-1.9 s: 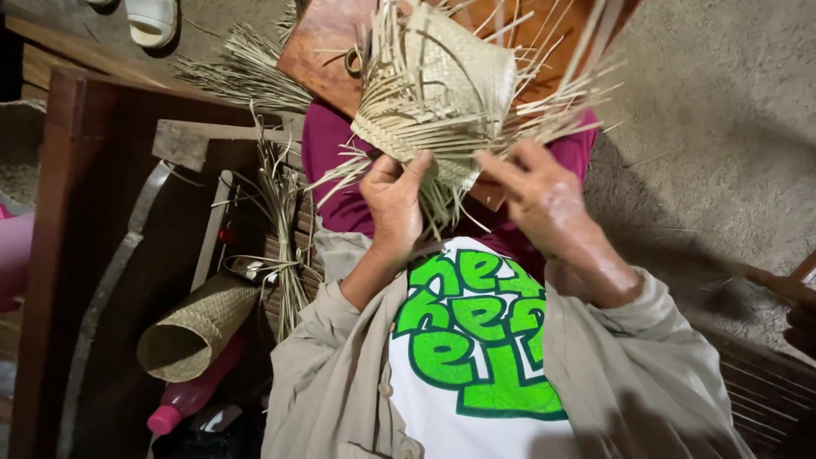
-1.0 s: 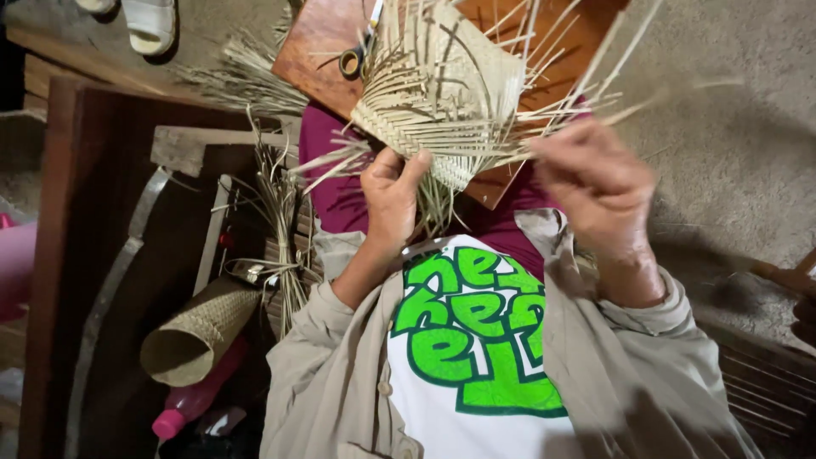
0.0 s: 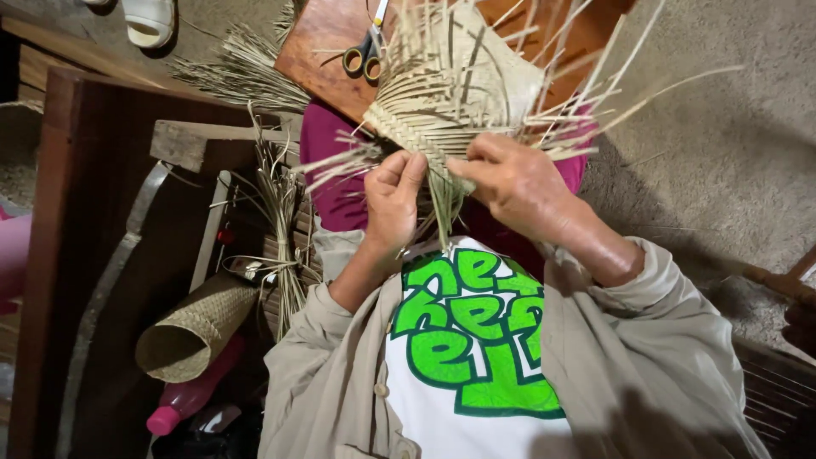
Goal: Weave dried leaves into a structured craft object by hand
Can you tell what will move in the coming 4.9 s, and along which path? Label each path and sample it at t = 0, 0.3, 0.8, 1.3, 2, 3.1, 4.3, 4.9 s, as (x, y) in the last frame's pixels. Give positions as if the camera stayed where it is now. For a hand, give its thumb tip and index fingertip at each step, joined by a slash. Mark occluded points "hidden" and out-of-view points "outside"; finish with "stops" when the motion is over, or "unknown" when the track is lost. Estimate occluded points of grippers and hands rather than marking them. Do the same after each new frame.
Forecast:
partly woven palm-leaf basket: (453, 99) (465, 108) (466, 109) (462, 109) (464, 109) (460, 99) (442, 96) (455, 98)
left hand: (425, 157)/(429, 179) (434, 157)/(438, 174) (441, 176)/(443, 163) (434, 182)/(430, 179) (434, 177)/(431, 174) (431, 166)/(424, 156) (419, 152)/(418, 158) (450, 161)/(430, 150)
right hand: (467, 174)/(453, 173) (467, 175)/(461, 173) (463, 169)/(466, 165) (459, 175)/(463, 169) (463, 175)/(464, 167) (472, 179)/(447, 166) (518, 179)/(488, 156) (488, 203)/(455, 187)

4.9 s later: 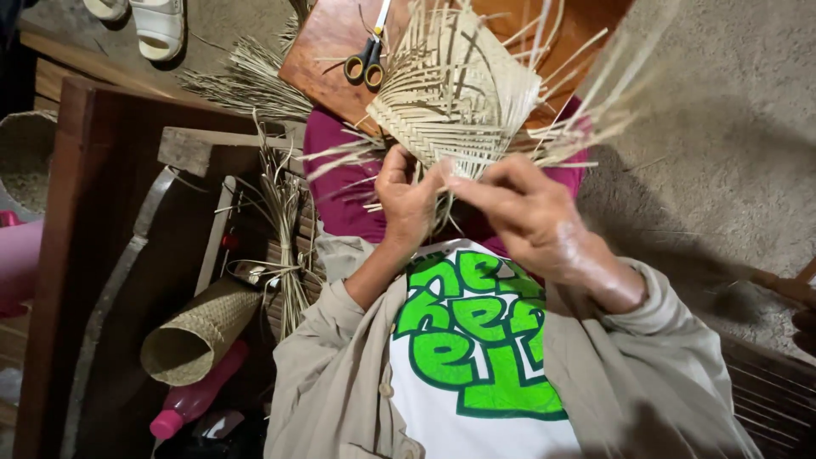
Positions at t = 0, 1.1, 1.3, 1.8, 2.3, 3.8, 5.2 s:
left hand: (449, 162)/(430, 152) (413, 154)/(413, 180) (422, 147)/(422, 172) (415, 168)/(410, 153) (414, 179)/(412, 173) (430, 170)/(422, 171) (426, 166)/(413, 144)
right hand: (486, 201)/(452, 183) (464, 170)/(445, 165) (462, 169)/(445, 167) (457, 173)/(457, 170) (456, 179)/(452, 176) (453, 176)/(451, 170) (461, 170)/(437, 160)

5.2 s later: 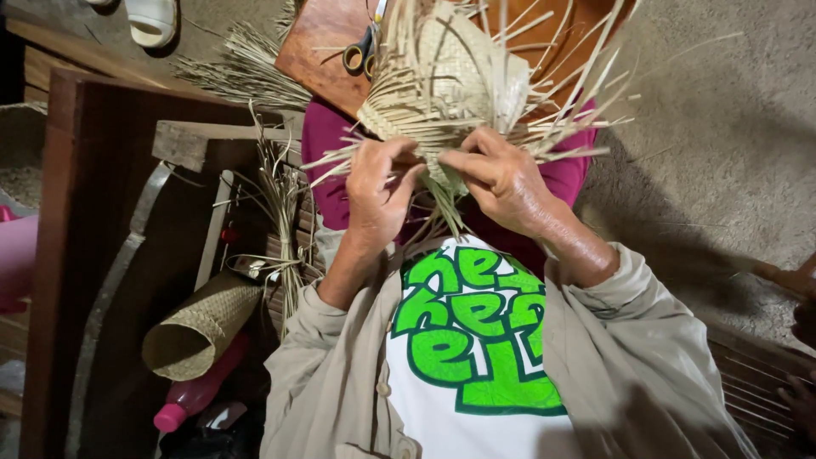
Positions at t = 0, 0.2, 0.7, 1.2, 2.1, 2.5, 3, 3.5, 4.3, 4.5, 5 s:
partly woven palm-leaf basket: (441, 93) (436, 92) (436, 88) (382, 86) (448, 108) (450, 108) (452, 111) stops
left hand: (427, 164)/(414, 141) (423, 173)/(383, 149) (431, 156)/(424, 161) (374, 136)/(366, 141) (436, 181)/(429, 165) (435, 177)/(431, 174) (424, 161)/(428, 182) (435, 161)/(438, 176) (423, 205)/(424, 204) (430, 186)/(429, 185) (427, 188)/(423, 188)
right hand: (463, 168)/(439, 158) (458, 166)/(430, 153) (469, 173)/(441, 153) (582, 157)/(561, 129) (475, 188)/(459, 171) (475, 184)/(455, 180) (462, 185)/(445, 176) (462, 186)/(452, 173) stops

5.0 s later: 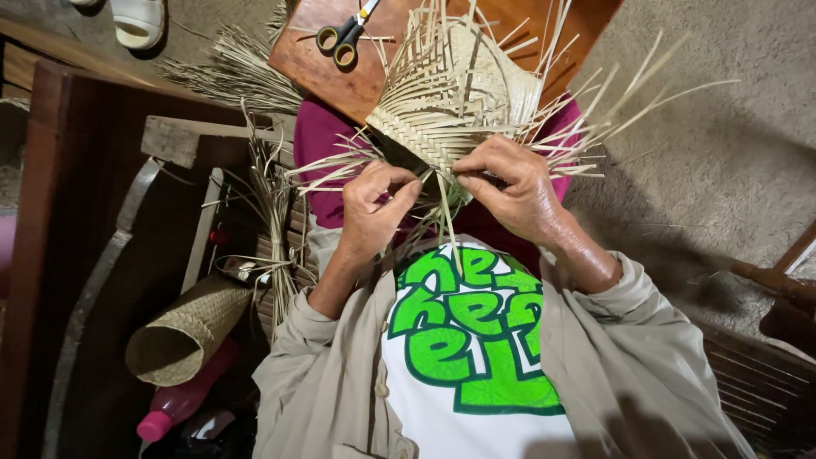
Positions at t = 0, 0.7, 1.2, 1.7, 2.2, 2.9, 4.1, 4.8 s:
partly woven palm-leaf basket: (453, 102) (441, 102) (425, 92) (426, 92) (430, 94) (415, 88) (451, 101) (447, 100)
left hand: (422, 182)/(418, 182) (415, 170)/(405, 165) (424, 171)/(422, 173) (414, 157)/(409, 165) (438, 161)/(413, 145) (393, 148)/(395, 176) (418, 160)/(417, 154) (429, 163)/(424, 160)
right hand: (456, 178)/(453, 168) (459, 184)/(439, 169) (446, 178)/(421, 154) (515, 178)/(492, 153) (501, 192)/(476, 169) (450, 162)/(426, 149) (455, 170)/(457, 163) (453, 173)/(452, 167)

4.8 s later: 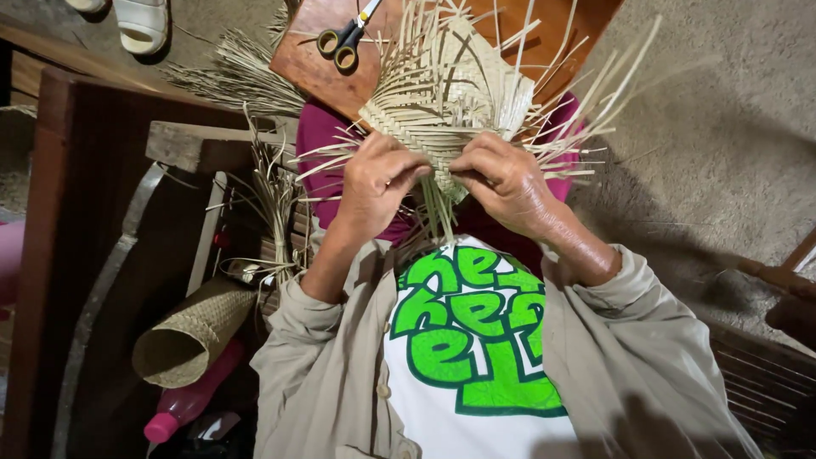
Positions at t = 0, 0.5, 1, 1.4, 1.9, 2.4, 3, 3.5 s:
partly woven palm-leaf basket: (446, 101) (447, 102) (445, 100) (437, 93) (428, 93) (436, 95) (437, 100) (444, 104)
left hand: (429, 165)/(424, 161) (428, 169)/(420, 167) (431, 168)/(419, 153) (390, 172)/(382, 162) (425, 161)/(421, 164) (423, 159)/(422, 164) (413, 157)/(420, 175) (415, 159)/(425, 176)
right hand: (453, 173)/(452, 168) (454, 175)/(456, 169) (454, 174)/(445, 167) (462, 171)/(432, 154) (468, 179)/(440, 156) (527, 178)/(526, 152) (464, 178)/(442, 163) (462, 178)/(440, 169)

